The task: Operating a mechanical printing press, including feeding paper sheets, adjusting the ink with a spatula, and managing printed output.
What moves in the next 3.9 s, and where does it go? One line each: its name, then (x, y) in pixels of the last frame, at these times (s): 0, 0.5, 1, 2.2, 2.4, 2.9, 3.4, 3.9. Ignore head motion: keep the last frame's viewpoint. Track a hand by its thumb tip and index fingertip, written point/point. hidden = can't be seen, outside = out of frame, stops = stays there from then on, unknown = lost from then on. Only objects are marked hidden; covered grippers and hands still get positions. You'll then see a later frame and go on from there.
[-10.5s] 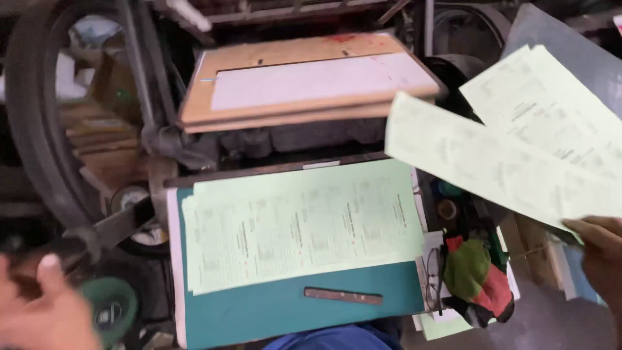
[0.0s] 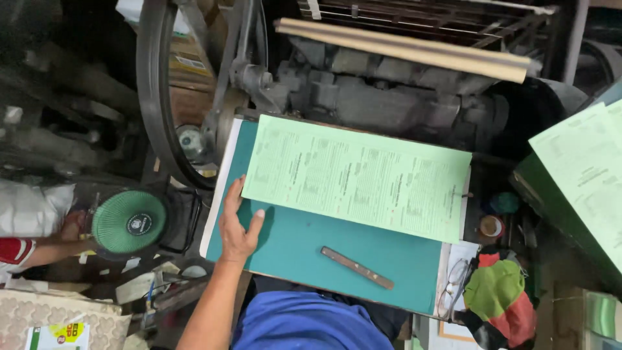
press lever with orange handle: (194, 19) (194, 19) (203, 20) (162, 106) (153, 125) stops
green printed sheet: hidden hidden (489, 144) hidden hidden (408, 59) (366, 160) (354, 169)
green printed sheet: hidden hidden hidden outside outside (523, 196) (402, 82) hidden
left hand: (260, 208)/(237, 178) (235, 109)/(238, 109) outside unknown

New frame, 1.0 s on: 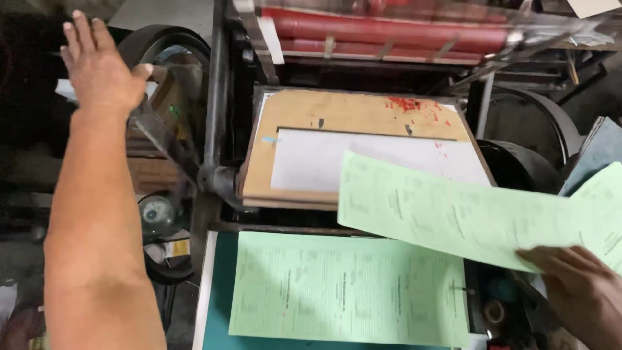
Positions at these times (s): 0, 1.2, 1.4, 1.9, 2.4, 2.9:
press lever with orange handle: (146, 122) (106, 247) (96, 278) stops
green printed sheet: (466, 214) hidden hidden (378, 157) (354, 267) (343, 279)
green printed sheet: hidden outside outside (506, 254) (371, 163) hidden
right hand: (537, 269)/(522, 254) (572, 319)/(602, 296) (580, 336)/(580, 319) (585, 335)/(579, 315) (445, 187)/(433, 183) (551, 241)/(589, 218)

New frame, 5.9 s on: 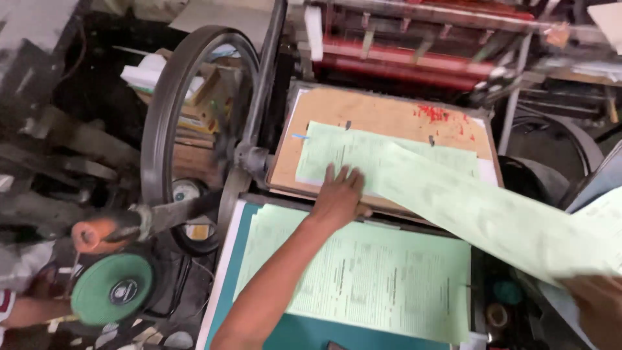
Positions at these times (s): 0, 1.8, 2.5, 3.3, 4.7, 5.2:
green printed sheet: (374, 158) (358, 275) hidden hidden hidden hidden
green printed sheet: hidden (393, 153) (343, 279) (379, 272) hidden hidden
green printed sheet: hidden (537, 271) (385, 163) hidden (355, 265) (355, 265)
left hand: (367, 209)/(363, 176) (389, 208)/(391, 176) (295, 307)/(305, 290) outside/(552, 336) (305, 311)/(297, 278) outside/(593, 326)

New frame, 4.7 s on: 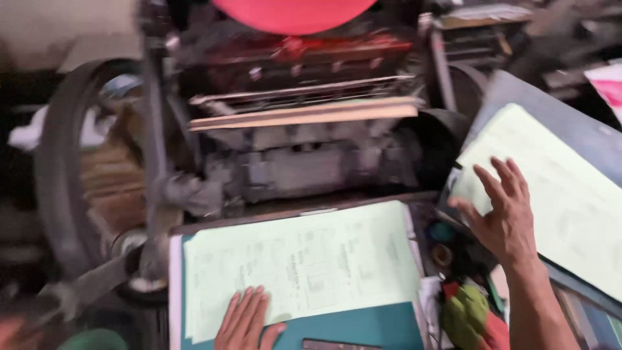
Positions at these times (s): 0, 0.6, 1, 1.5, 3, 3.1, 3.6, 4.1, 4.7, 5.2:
green printed sheet: hidden hidden (309, 157) (311, 261) (310, 269) (310, 269) hidden hidden hidden hidden
green printed sheet: (549, 190) (597, 233) (476, 209) (315, 144) (305, 153) (306, 157) (306, 276) (318, 271) (318, 271) hidden
green printed sheet: hidden hidden hidden hidden (447, 191) (409, 175) (303, 146) (311, 142) (321, 137) (307, 260)
green printed sheet: hidden hidden hidden hidden hidden hidden hidden (577, 233) (497, 226) (322, 153)
left hand: (281, 326)/(263, 297) (502, 287)/(512, 250) (324, 204)/(313, 173) (257, 301)/(269, 281) (314, 204)/(302, 170) (293, 208)/(294, 188) (272, 326)/(277, 308) (371, 290)/(362, 267) (332, 194)/(319, 160) (263, 295)/(268, 272)
right hand: (454, 201)/(478, 167) (519, 251)/(526, 231) (544, 278)/(539, 259) (396, 154)/(386, 153) (507, 239)/(502, 219) (478, 211)/(471, 200) (362, 166)/(354, 144) (527, 247)/(526, 225) (552, 284)/(548, 268) (386, 164)/(377, 163)

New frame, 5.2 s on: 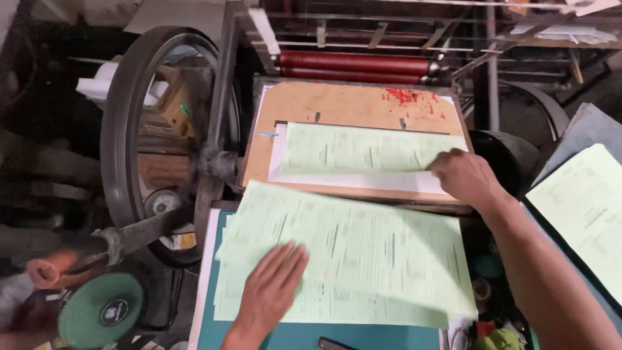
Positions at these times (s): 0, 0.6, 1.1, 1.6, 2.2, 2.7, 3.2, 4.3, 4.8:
green printed sheet: (345, 251) (329, 240) (329, 240) (329, 240) hidden hidden hidden hidden hidden
green printed sheet: (374, 151) hidden hidden (360, 200) (338, 280) (400, 257) (400, 257) hidden hidden
green printed sheet: hidden outside outside (454, 206) (373, 160) (361, 213) (348, 274) stops
green printed sheet: hidden hidden hidden hidden hidden outside (492, 251) hidden hidden
left hand: (294, 273)/(304, 253) (323, 287)/(315, 262) (452, 264)/(472, 258) (323, 216)/(324, 210) (299, 330)/(296, 307) unknown
right hand: (443, 174)/(433, 171) (586, 254)/outside (576, 328)/(576, 315) (526, 267)/(512, 244) (443, 195)/(425, 174) (578, 269)/(586, 248) (587, 338)/(592, 337) (516, 215)/(543, 185) (570, 306)/(568, 292)

